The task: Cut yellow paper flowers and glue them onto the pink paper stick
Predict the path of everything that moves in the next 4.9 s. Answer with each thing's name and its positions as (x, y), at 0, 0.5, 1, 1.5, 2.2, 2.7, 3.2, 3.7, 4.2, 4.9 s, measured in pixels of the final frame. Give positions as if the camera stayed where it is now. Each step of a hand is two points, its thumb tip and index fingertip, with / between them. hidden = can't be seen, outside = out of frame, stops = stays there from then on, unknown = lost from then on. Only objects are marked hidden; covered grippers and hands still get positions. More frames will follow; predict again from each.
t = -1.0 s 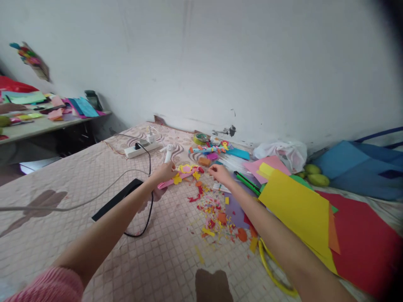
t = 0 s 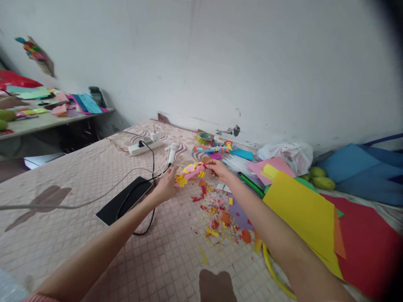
pink paper stick decorated with flowers: (188, 174) (199, 167) (213, 171) (218, 191) (234, 202) (224, 195) (204, 172) (199, 167) (213, 186) (208, 181)
left hand: (177, 187)/(179, 168) (182, 185)/(189, 164) (206, 179)/(197, 155) (234, 206)/(223, 184) (248, 218)/(237, 193) (236, 205)/(225, 187) (214, 180)/(205, 168) (208, 174)/(201, 162) (227, 200)/(216, 184) (218, 190)/(210, 180)

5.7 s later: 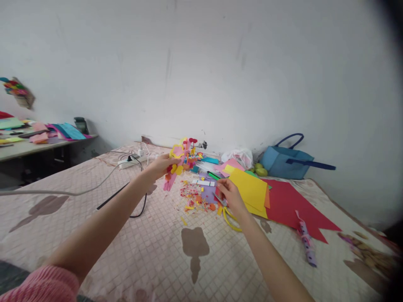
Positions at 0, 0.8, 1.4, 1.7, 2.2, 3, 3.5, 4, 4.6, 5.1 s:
pink paper stick decorated with flowers: (178, 161) (179, 162) (176, 158) (170, 157) (174, 155) (186, 159) (177, 162) (178, 162) (184, 168) (187, 172)
left hand: (182, 162)/(179, 161) (185, 163)/(182, 161) (180, 159)/(178, 158) (176, 156)/(173, 156) (178, 154)/(178, 154) (189, 158)/(189, 158) (181, 159)/(180, 159) (183, 162)/(181, 162) (189, 168)/(187, 165) unknown
right hand: (218, 183)/(219, 184) (197, 173)/(195, 176) (204, 190)/(204, 192) (226, 203)/(224, 203) (233, 211)/(234, 206) (192, 180)/(190, 182) (228, 180)/(225, 186) (219, 193)/(222, 191) (208, 157)/(206, 156) (198, 149)/(201, 154)

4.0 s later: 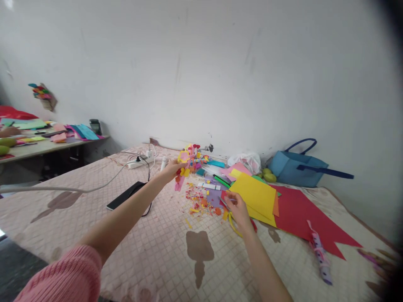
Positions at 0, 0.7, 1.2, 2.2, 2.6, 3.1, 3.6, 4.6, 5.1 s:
pink paper stick decorated with flowers: (184, 164) (190, 170) (193, 174) (197, 176) (189, 183) (179, 184) hidden (175, 194) (173, 198)
left hand: (189, 165)/(187, 164) (196, 171)/(194, 167) unknown
right hand: (225, 198)/(228, 195) (215, 160)/(213, 159) (205, 152)/(208, 157) (207, 152)/(211, 155) (198, 158)/(202, 160) (197, 151)/(197, 155) (218, 180)/(218, 180) (209, 182)/(207, 183) (210, 182)/(207, 183)

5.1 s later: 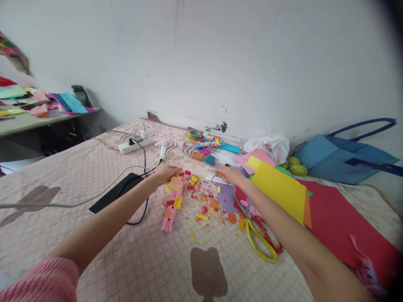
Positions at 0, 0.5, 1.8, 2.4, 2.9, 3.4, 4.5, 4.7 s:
small yellow paper flower: hidden (218, 167) (192, 173) (185, 167) (159, 162) (162, 167) (170, 171) (172, 171)
small yellow paper flower: (194, 179) (194, 179) (194, 179) (194, 179) (194, 179) (194, 179) (199, 176) (201, 175)
left hand: (185, 171)/(182, 174) (180, 171)/(179, 169) (188, 173)/(192, 166) (182, 167)/(180, 169) (158, 162)/(156, 163) (161, 167)/(160, 168) (168, 170)/(168, 171) (170, 171)/(169, 172)
right hand: (222, 174)/(217, 176) (219, 166)/(217, 168) (197, 174)/(198, 170) (196, 161)/(196, 162) (176, 161)/(176, 163) (197, 179)/(191, 179) (202, 172)/(203, 175) (204, 171)/(204, 174)

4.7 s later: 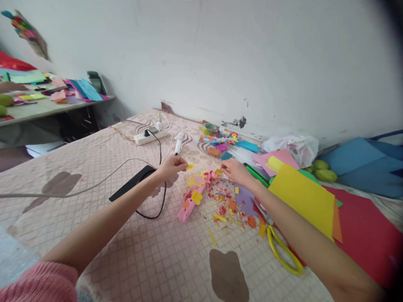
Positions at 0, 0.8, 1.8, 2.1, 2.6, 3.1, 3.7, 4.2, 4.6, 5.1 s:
small yellow paper flower: (190, 167) (191, 159) stops
left hand: (188, 166)/(187, 167) (192, 161)/(192, 157) (212, 177)/(214, 172) (209, 176)/(212, 176) (207, 177)/(209, 176) (210, 177)/(210, 174) (211, 175)/(214, 175) (214, 175)/(215, 177) (217, 177)/(216, 177) (213, 176)/(214, 176)
right hand: (222, 169)/(222, 172) (228, 174)/(226, 176) (228, 179)/(224, 181) (228, 178)/(225, 181) (226, 172)/(223, 171) (227, 176)/(220, 174) stops

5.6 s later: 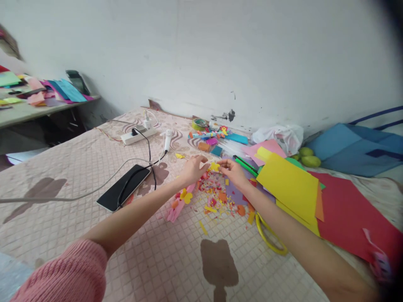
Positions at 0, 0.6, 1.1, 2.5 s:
small yellow paper flower: (214, 167) (214, 171) (211, 184) (206, 185)
left hand: (207, 166)/(208, 163) (211, 170)/(210, 175) (210, 183)/(206, 188) (206, 187)/(204, 186)
right hand: (218, 168)/(217, 164) (217, 172)/(219, 178) (213, 183)/(215, 192) (210, 190)/(210, 187)

